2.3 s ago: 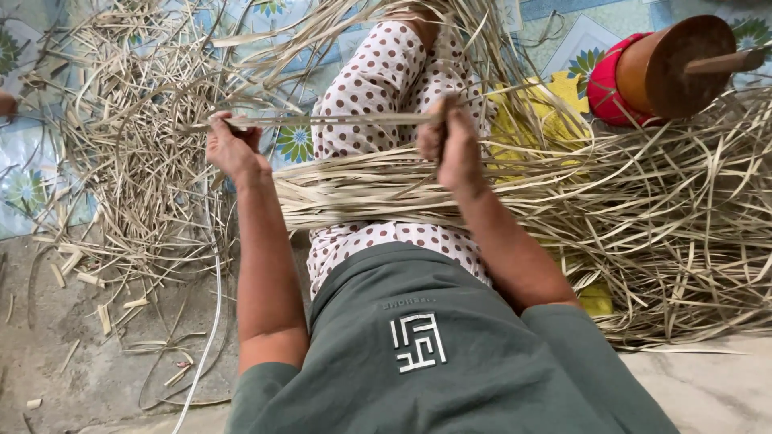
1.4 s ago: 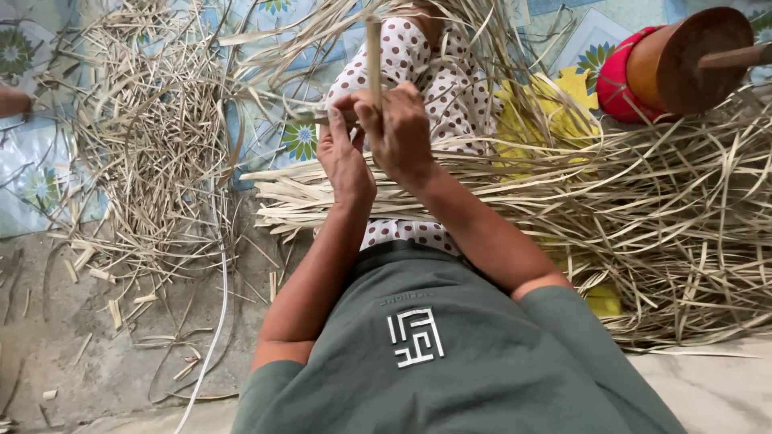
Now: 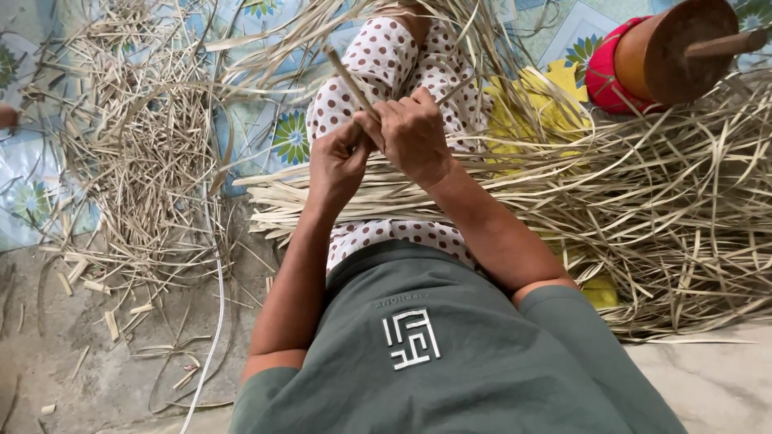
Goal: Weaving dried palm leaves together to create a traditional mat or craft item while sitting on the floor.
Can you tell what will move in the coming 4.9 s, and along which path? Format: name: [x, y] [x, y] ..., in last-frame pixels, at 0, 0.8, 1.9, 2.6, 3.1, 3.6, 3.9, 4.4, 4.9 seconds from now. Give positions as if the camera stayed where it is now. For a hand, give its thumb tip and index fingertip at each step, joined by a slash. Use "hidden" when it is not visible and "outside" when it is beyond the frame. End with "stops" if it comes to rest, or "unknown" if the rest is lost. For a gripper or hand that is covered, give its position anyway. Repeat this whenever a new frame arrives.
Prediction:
flat bamboo scraper stick: [359, 96] [587, 20] [335, 80] hidden hidden [360, 113] [435, 130] [466, 99] [504, 62]
long dried palm leaf strip: [376, 121] [261, 63] [289, 90] [334, 89] [370, 121] [343, 99] [385, 118] [465, 75] [399, 82]
left hand: [374, 130]/[378, 144] [207, 124]/[209, 115] [315, 85]/[343, 63] [215, 70]/[234, 61] [398, 156]/[402, 150] [302, 138]/[275, 97] [351, 127]/[337, 82] [379, 127]/[396, 131] [339, 127]/[337, 137]
right hand: [364, 110]/[386, 119] outside/[579, 4] [356, 111]/[345, 93] unknown

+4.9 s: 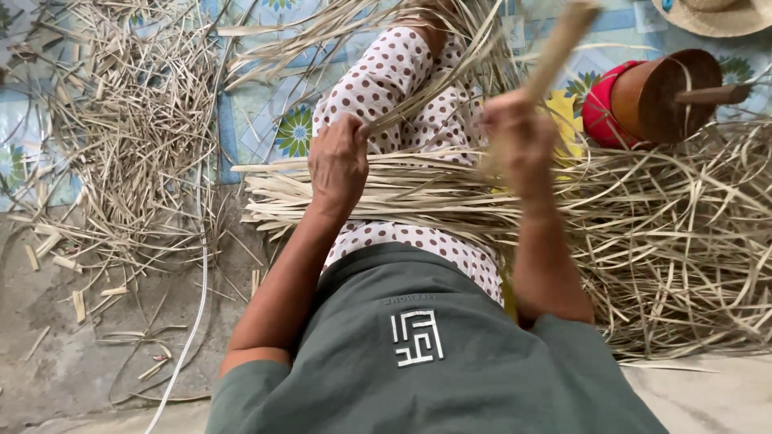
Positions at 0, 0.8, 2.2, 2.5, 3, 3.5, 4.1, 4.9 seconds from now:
flat bamboo scraper stick: [540, 82] [450, 56] [459, 63] [522, 25] [414, 125] [593, 35] [395, 100] [367, 125]
long dried palm leaf strip: [428, 90] [416, 137] [411, 154] [401, 127] [443, 110] [456, 149] [394, 149] [379, 157]
left hand: [365, 126]/[360, 136] [381, 184]/[373, 205] [370, 212]/[365, 227] [338, 193]/[343, 213] [366, 186]/[360, 209] [364, 219]/[365, 230] [367, 182]/[364, 198] [371, 168]/[369, 178]
right hand: [509, 103]/[487, 108] [436, 68]/[447, 91] [438, 74]/[462, 88] [490, 41]/[509, 36] [394, 124]/[406, 119] [583, 16]/[584, 34] [377, 107]/[397, 128] [358, 147]/[384, 166]

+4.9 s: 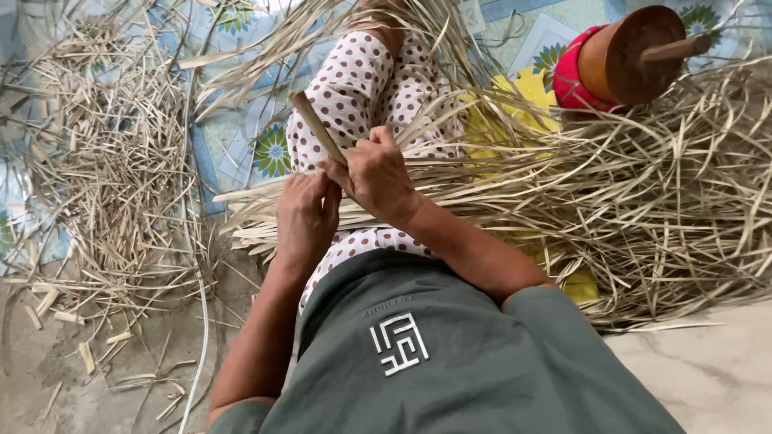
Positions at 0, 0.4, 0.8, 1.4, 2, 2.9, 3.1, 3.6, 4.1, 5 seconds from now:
flat bamboo scraper stick: [326, 139] [382, 80] [421, 66] [397, 92] [391, 110] [421, 73] [368, 99] [519, 37] outside hidden
long dried palm leaf strip: [344, 169] [358, 160] [322, 137] [380, 155] [378, 154] [369, 150] [385, 152] [420, 137] [272, 74] [399, 153]
left hand: [337, 181]/[337, 191] [321, 200]/[326, 211] [228, 170]/[222, 168] [365, 175]/[366, 191] [373, 149]/[367, 140] [314, 179]/[304, 154] [395, 160]/[398, 159] [338, 188]/[336, 212] [208, 164]/[217, 182] [216, 218]/[233, 213]
right hand: [320, 163]/[351, 176] [374, 93]/[393, 116] [410, 72]/[424, 101] [388, 108]/[408, 134] [384, 115]/[407, 137] [415, 89]/[437, 107] [368, 119]/[398, 136] [515, 42]/[526, 74] [748, 10]/[742, 26] unknown

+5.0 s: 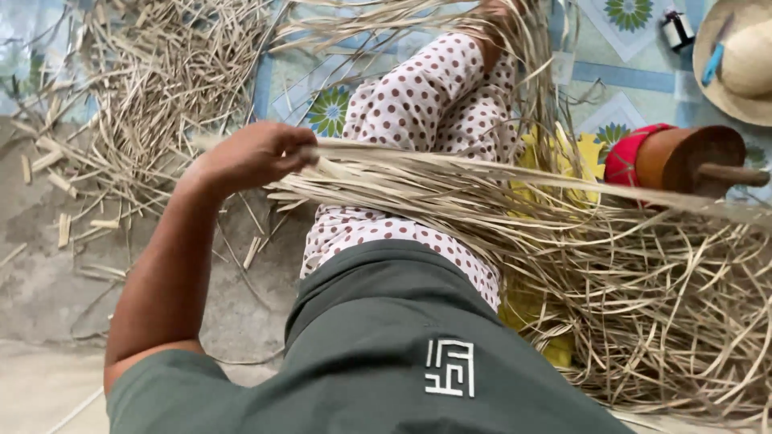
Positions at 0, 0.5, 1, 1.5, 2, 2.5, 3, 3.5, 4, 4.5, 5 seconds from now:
flat bamboo scraper stick: hidden hidden [439, 166] [398, 153] [400, 152] [356, 201] [348, 240] [407, 210] [412, 187] [405, 148] [410, 216]
long dried palm leaf strip: [507, 171] [462, 188] hidden hidden hidden hidden hidden hidden hidden hidden hidden
bundle of long dried palm strips: [416, 190] [416, 190] [402, 180] [379, 169] [367, 169] [354, 168] [351, 172] [330, 175] [351, 174] [357, 186] [367, 218]
left hand: [310, 153]/[321, 155] [407, 167]/[412, 165] [359, 173]/[360, 174] [281, 156]/[268, 154] [85, 149]/[86, 151] [241, 143]/[244, 144] [242, 146]/[246, 148] [152, 162]/[139, 153] [276, 203]/[271, 205] [346, 149]/[342, 124] [350, 203]/[340, 207]

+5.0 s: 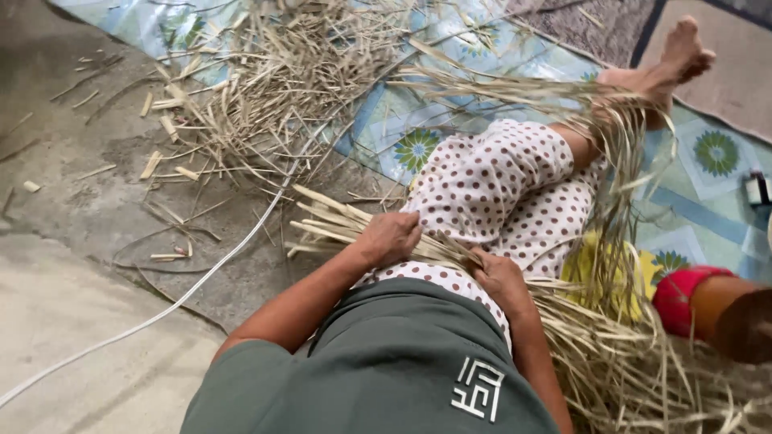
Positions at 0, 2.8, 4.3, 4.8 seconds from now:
flat bamboo scraper stick: [473, 258] [694, 150] [659, 193] outside
bundle of long dried palm strips: [434, 247] [494, 261] stops
left hand: [421, 228]/[408, 229] outside unknown
right hand: [468, 271]/[467, 262] [697, 133]/[681, 135] [674, 183]/[656, 181] [765, 227]/[725, 208]

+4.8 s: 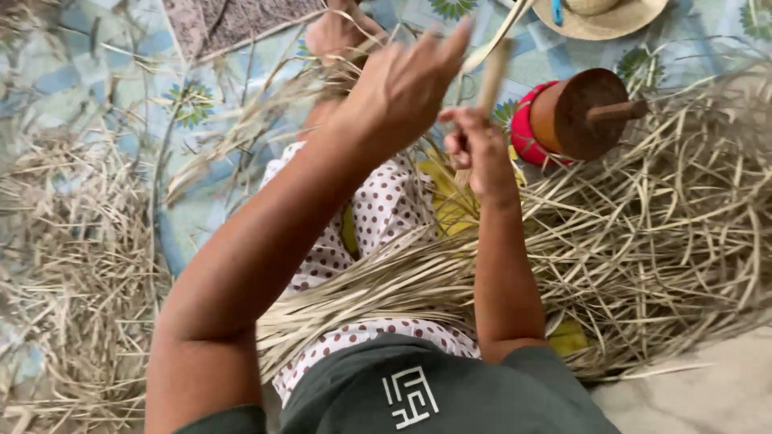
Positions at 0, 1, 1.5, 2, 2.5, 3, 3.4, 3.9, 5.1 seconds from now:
flat bamboo scraper stick: [482, 108] hidden hidden [317, 202] [364, 262] [389, 222] [415, 212] [401, 198] [293, 246]
long dried palm leaf strip: [497, 36] [477, 143] [313, 136] [334, 170] [337, 199] [338, 230] [342, 230] [289, 196] [241, 163]
left hand: [422, 66]/[432, 53] [222, 230]/[232, 238] [310, 188]/[316, 200] [315, 225]/[321, 234] [326, 239]/[330, 254] [304, 250]/[305, 261] [281, 254]/[280, 264] [120, 203]/[115, 210] [188, 173]/[195, 177]

